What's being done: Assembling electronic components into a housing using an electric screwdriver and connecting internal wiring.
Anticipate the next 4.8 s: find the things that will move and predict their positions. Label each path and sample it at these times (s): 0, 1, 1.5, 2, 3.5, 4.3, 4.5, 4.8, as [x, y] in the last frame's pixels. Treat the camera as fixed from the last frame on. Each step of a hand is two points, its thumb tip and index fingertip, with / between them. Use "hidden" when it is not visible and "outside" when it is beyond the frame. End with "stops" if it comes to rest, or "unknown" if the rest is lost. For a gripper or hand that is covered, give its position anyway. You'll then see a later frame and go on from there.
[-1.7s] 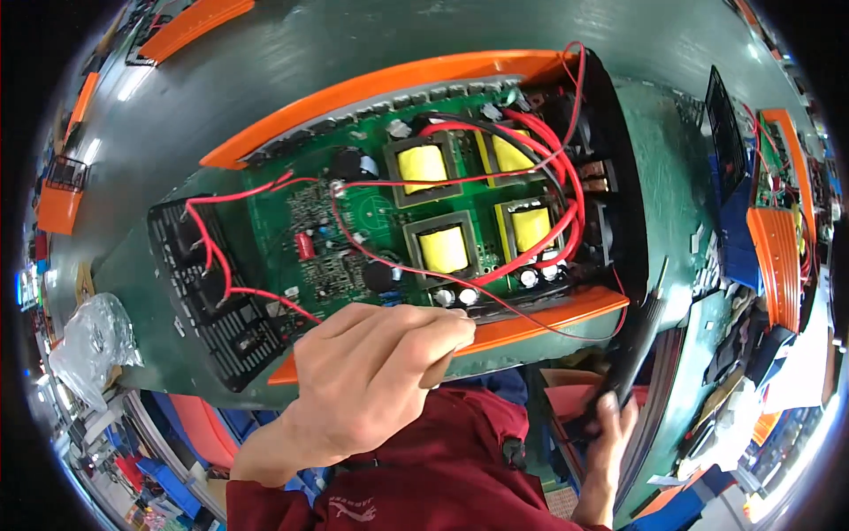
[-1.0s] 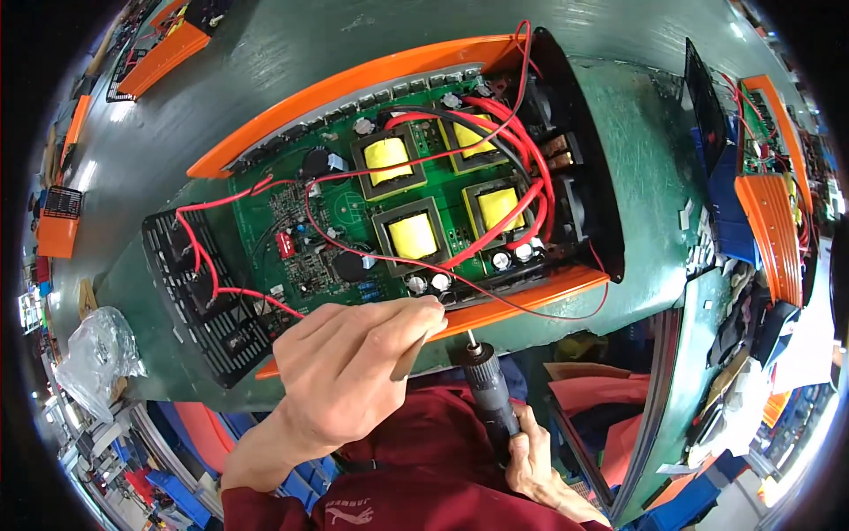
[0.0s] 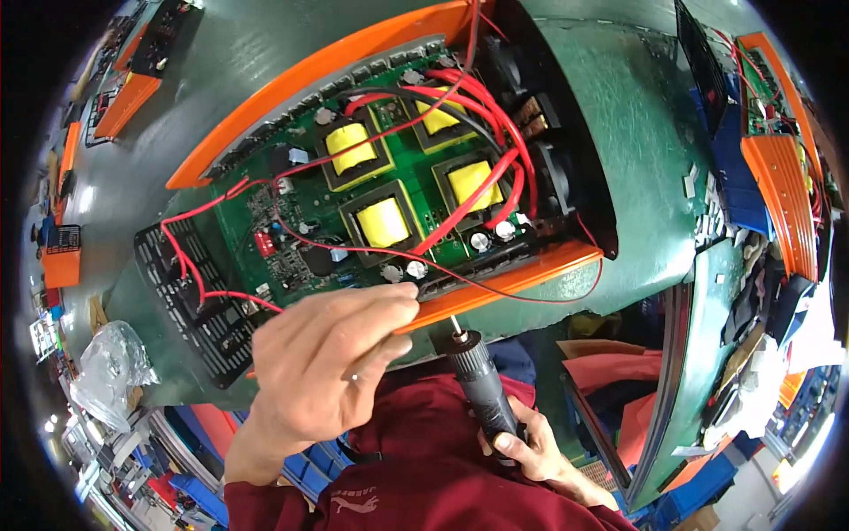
black electric screwdriver: [486, 394] [493, 395] [502, 384] [523, 399] [496, 406] [566, 378] [659, 283] [687, 142]
metal tweezers: [361, 372] [423, 357] hidden hidden [406, 364] hidden hidden hidden
left hand: [403, 333]/[403, 307] [395, 345]/[419, 294] [410, 325]/[459, 232] [427, 316]/[431, 278] [376, 330]/[407, 295] [258, 329]/[236, 281] [145, 298]/[139, 280] [186, 304]/[179, 289]
right hand: [497, 441]/[472, 414] [495, 439]/[480, 412] [508, 434]/[496, 418] [529, 435]/[514, 426] [538, 425]/[473, 427] [576, 416]/[540, 393] [616, 326]/[631, 292] [645, 213]/[684, 173]

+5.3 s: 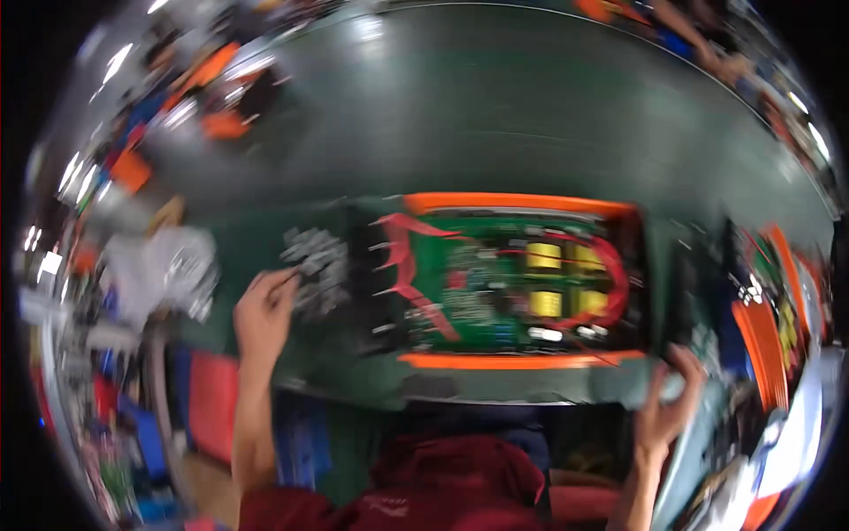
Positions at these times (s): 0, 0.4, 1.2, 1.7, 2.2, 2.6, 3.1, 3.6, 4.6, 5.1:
metal tweezers: hidden [266, 297] [463, 422] [508, 368] [530, 369] [484, 353] [488, 339] [489, 335] [505, 340] [508, 340]
thin red and black fan wire: [567, 336] [567, 336] [567, 336] [567, 336] [567, 336] [572, 328] [569, 321] [591, 295] [553, 273] [539, 292]
small metal clip: hidden hidden [501, 393] [572, 391] [571, 394] [541, 370] [543, 348] stops
left hand: [286, 286]/[285, 277] [274, 293]/[272, 286] [487, 396]/[490, 384] [526, 365]/[530, 364] [540, 383]/[534, 365] [495, 361]/[492, 349] [498, 345]/[497, 335] [495, 341]/[494, 332] [507, 344]/[500, 343] [513, 347]/[506, 343]
right hand: [661, 367]/[672, 351] [657, 358]/[668, 340] [499, 408]/[511, 386] [579, 399]/[573, 390] [574, 401]/[577, 386] [629, 364]/[633, 350] [646, 355]/[648, 338] [653, 324]/[659, 311] [572, 266]/[583, 246] [577, 344]/[590, 322]

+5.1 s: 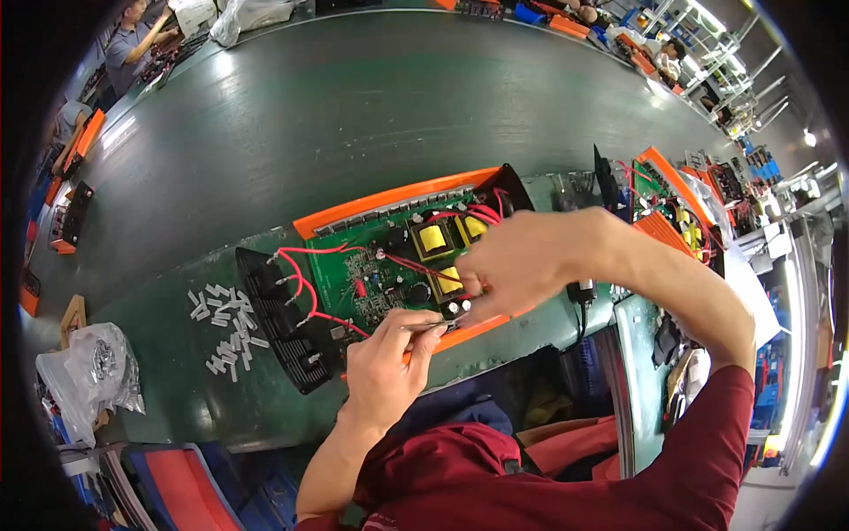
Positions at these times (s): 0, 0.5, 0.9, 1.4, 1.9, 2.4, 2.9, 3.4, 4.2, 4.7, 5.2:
black electric screwdriver: [570, 210] [570, 210] [570, 210] [570, 210] [575, 244] [559, 366] [532, 380] [529, 386] [530, 386] [531, 390] [521, 398]
metal tweezers: [424, 325] [424, 325] [418, 325] [452, 334] [474, 344] [485, 334] [492, 330] [488, 332] [490, 329] [498, 333] [558, 353]
thin red and black fan wire: [438, 273] [459, 279] [477, 284] stops
small metal clip: [458, 320] [461, 325] [463, 320] [484, 314] hidden hidden hidden hidden hidden hidden hidden
left hand: [432, 330]/[424, 329] [428, 330]/[425, 327] [426, 330]/[421, 328] [455, 334]/[455, 324] [480, 331]/[484, 313] [485, 324]/[493, 305] [492, 321]/[501, 301] [492, 323]/[501, 303] [497, 325]/[501, 308] [504, 327]/[505, 307] [530, 330]/[532, 308]
right hand: [490, 308]/[495, 284] [358, 261]/[330, 251] [343, 227]/[356, 192] [593, 308]/[593, 296] [581, 298]/[600, 269] [539, 438]/[542, 419] [553, 421]/[520, 424] [554, 414]/[513, 430] [556, 409]/[513, 427] [540, 431]/[518, 428] [522, 446]/[517, 436]

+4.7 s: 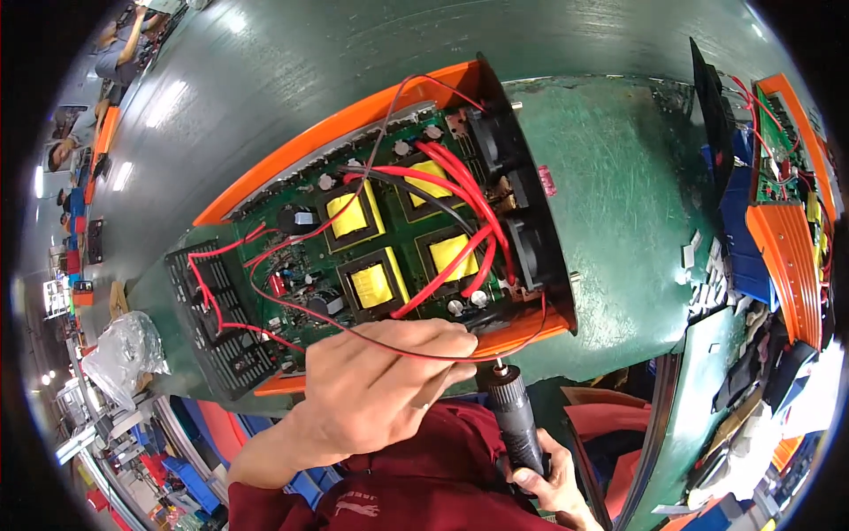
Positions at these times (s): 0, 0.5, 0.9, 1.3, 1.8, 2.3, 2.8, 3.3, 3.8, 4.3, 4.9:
black electric screwdriver: [516, 425] [507, 423] [513, 429] [513, 430] [516, 432] [642, 369] [631, 312] [607, 238] stops
metal tweezers: [431, 385] [470, 489] [471, 386] [487, 383] hidden hidden hidden [282, 424] [278, 414] [358, 372] [336, 389]
small metal clip: hidden hidden hidden hidden hidden hidden hidden hidden [420, 397] [455, 388] [398, 358]
left hand: [457, 366]/[454, 343] [468, 409]/[466, 388] [445, 360]/[455, 332] [445, 363]/[455, 336] [447, 367]/[443, 357] [189, 354]/[184, 342] [210, 327]/[204, 322] [273, 407]/[273, 403] [256, 398]/[312, 383] [366, 387]/[368, 360] [366, 375]/[350, 372]
right hand: [515, 471]/[508, 442] [493, 475]/[502, 452] [521, 467]/[503, 447] [548, 462]/[506, 443] [552, 433]/[477, 444] [615, 396]/[623, 358] [608, 312]/[628, 276] [307, 482]/[282, 462] [417, 415]/[415, 396] [472, 382]/[465, 365] [632, 302]/[668, 269]

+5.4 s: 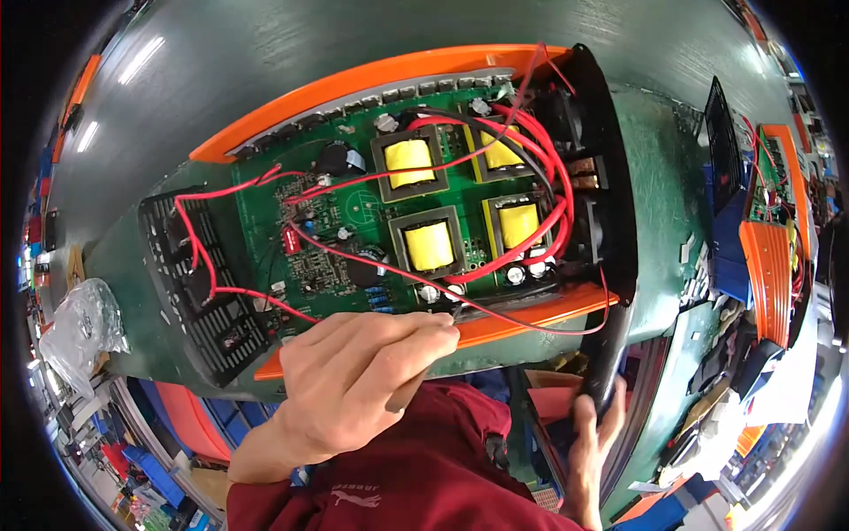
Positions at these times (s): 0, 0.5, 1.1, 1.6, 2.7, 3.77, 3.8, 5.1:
black electric screwdriver: [604, 358] [508, 405] [509, 406] [503, 406] [515, 408] [649, 265] stops
metal tweezers: [409, 385] [443, 368] [444, 351] [406, 474] [479, 387] [198, 320] [199, 320] [306, 357]
left hand: [433, 343]/[440, 331] [462, 334]/[475, 324] [462, 331]/[468, 317] [497, 382]/[525, 352] [439, 354]/[457, 319] [193, 316]/[186, 303] [197, 315]/[190, 303] [334, 365]/[338, 337]
right hand: [569, 400]/[590, 373] [533, 441]/[500, 416] [538, 436]/[493, 419] [484, 455]/[491, 432] [549, 417]/[485, 420] [627, 316]/[662, 286] [629, 321]/[662, 291] [455, 355]/[455, 333]

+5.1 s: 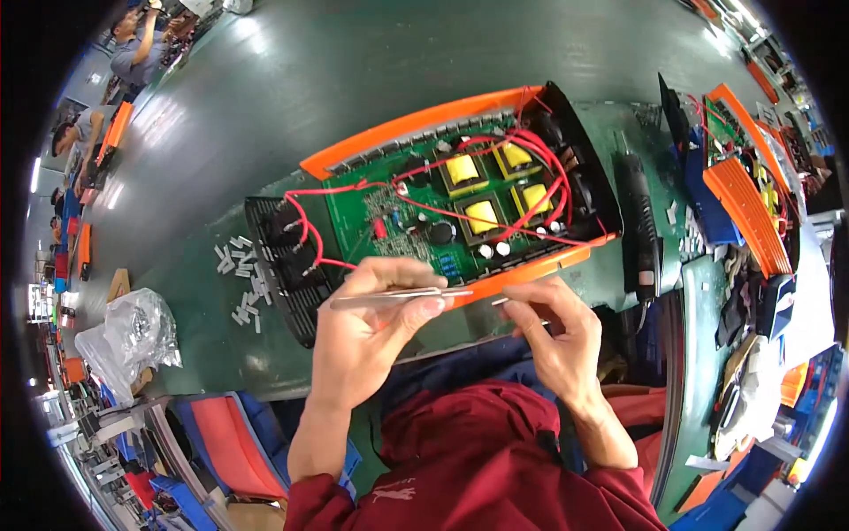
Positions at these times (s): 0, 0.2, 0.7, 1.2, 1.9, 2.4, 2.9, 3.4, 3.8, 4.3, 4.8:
black electric screwdriver: [641, 223] [641, 223] [641, 223] [631, 305] [524, 378] [523, 371] [528, 384] [528, 381] [524, 381] [522, 380] [553, 378]
metal tweezers: [398, 296] [414, 279] [413, 282] [453, 301] [443, 293] [445, 289] [447, 300] [432, 297] [475, 320] [478, 336] [433, 354]
small metal clip: [500, 301] [499, 296] [474, 269] [488, 264] [486, 256] [485, 256] [484, 262] [486, 256] hidden hidden hidden
left hand: [423, 295]/[422, 282] [433, 291]/[424, 264] [434, 288]/[426, 267] [464, 288]/[462, 272] [459, 282]/[457, 270] [462, 282]/[458, 266] [461, 289]/[459, 276] [456, 287]/[456, 268] [451, 318]/[464, 278] [445, 321]/[466, 282] [438, 314]/[439, 295]
right hand: [507, 305]/[504, 288] [506, 303]/[502, 285] [623, 283]/[634, 265] [617, 329]/[643, 301] [555, 409]/[525, 406] [550, 406]/[529, 394] [569, 387]/[503, 427] [575, 391]/[501, 430] [570, 391]/[504, 420] [560, 393]/[504, 414] [585, 392]/[535, 402]

